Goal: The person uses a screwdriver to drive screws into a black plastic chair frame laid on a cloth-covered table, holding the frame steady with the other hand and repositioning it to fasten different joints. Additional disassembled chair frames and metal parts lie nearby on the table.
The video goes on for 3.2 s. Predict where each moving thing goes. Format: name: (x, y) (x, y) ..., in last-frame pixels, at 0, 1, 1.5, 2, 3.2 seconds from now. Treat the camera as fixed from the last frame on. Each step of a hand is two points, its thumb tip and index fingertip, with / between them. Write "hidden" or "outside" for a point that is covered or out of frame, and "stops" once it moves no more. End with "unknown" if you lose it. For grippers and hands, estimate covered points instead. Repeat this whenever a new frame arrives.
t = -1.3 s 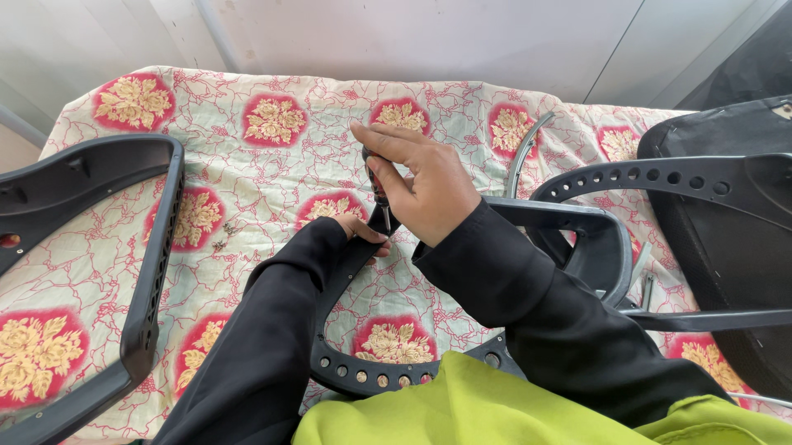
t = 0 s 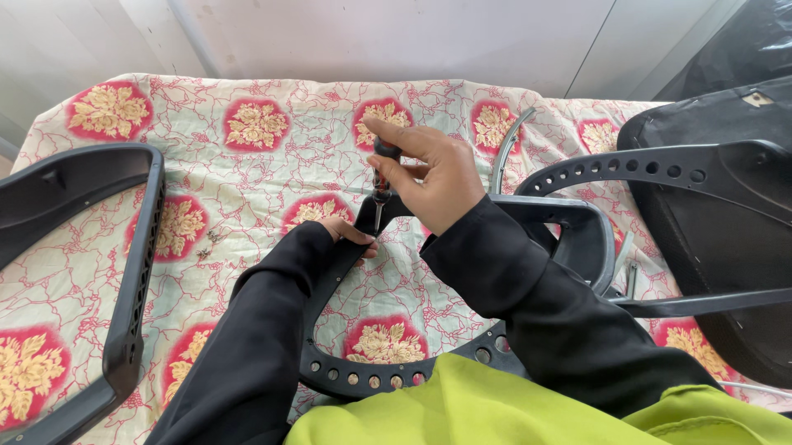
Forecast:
black and red screwdriver: (382, 180) (385, 186) (410, 204) (439, 202) (430, 203)
right hand: (377, 163)/(367, 121) (378, 189)/(374, 143) (411, 225)/(413, 165) (451, 213)/(457, 161) (439, 212)/(443, 157)

